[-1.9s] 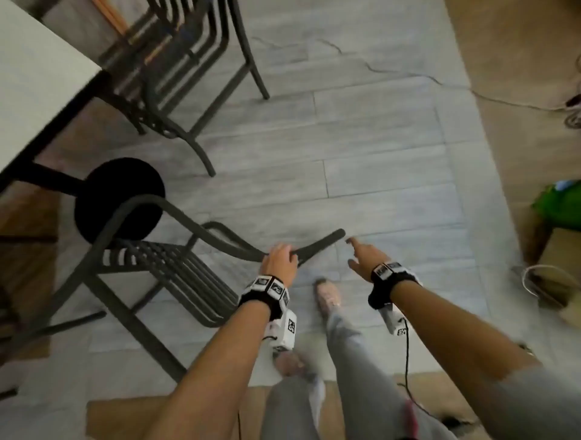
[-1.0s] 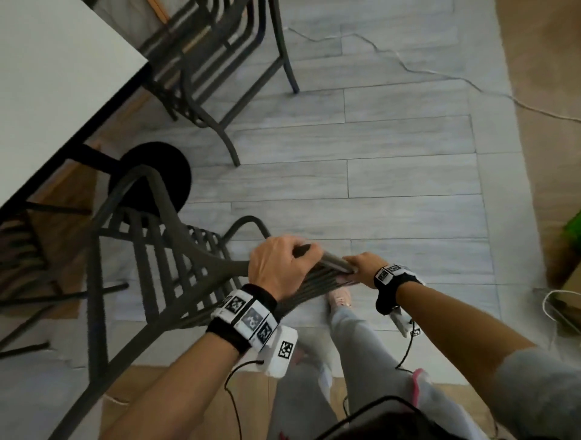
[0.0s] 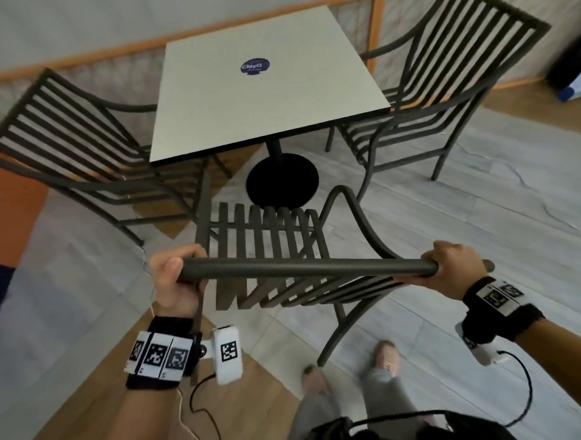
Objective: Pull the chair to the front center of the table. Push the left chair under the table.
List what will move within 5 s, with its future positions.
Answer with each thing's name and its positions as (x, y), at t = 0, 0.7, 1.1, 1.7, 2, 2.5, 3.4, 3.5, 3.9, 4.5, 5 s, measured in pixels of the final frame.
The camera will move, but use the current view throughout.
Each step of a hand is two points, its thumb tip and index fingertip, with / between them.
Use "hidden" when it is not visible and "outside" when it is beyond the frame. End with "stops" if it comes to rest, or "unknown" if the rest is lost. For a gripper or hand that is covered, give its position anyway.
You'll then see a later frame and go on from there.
dark slatted metal armchair: (272, 263) (281, 260) (292, 270) (287, 245) (282, 221) (277, 197) (285, 218) stops
dark slatted metal armchair: (113, 163) (113, 163) (113, 163) (113, 163) (113, 163) (113, 163) (107, 154) (110, 155) (113, 160) (116, 150) (107, 146)
left hand: (180, 250)/(209, 278) (156, 301)/(164, 298) (176, 325)/(184, 324) (183, 290)/(188, 291) (181, 250)/(194, 245) (185, 213)/(194, 212) (78, 188)/(85, 184) (80, 182)/(86, 176) (104, 190)/(108, 180) (126, 176)/(133, 170) (131, 176)/(135, 173)
right hand: (401, 282)/(426, 279) (347, 267)/(362, 253) (380, 310)/(371, 299) (356, 259)/(356, 259) (347, 222)/(349, 222) (329, 189)/(339, 188) (88, 164)/(98, 164) (100, 169)/(108, 168) (139, 186)/(139, 180) (161, 173)/(161, 165) (165, 176)/(165, 168)

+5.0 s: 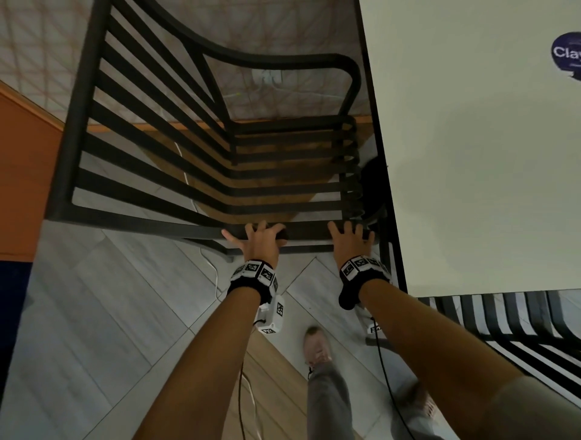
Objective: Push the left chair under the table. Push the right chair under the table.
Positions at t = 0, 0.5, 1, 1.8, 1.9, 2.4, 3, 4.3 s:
left hand: (281, 241)/(285, 230) (281, 267)/(297, 234) outside outside outside outside outside outside
right hand: (340, 246)/(332, 223) (323, 298)/(322, 271) outside outside outside outside outside outside

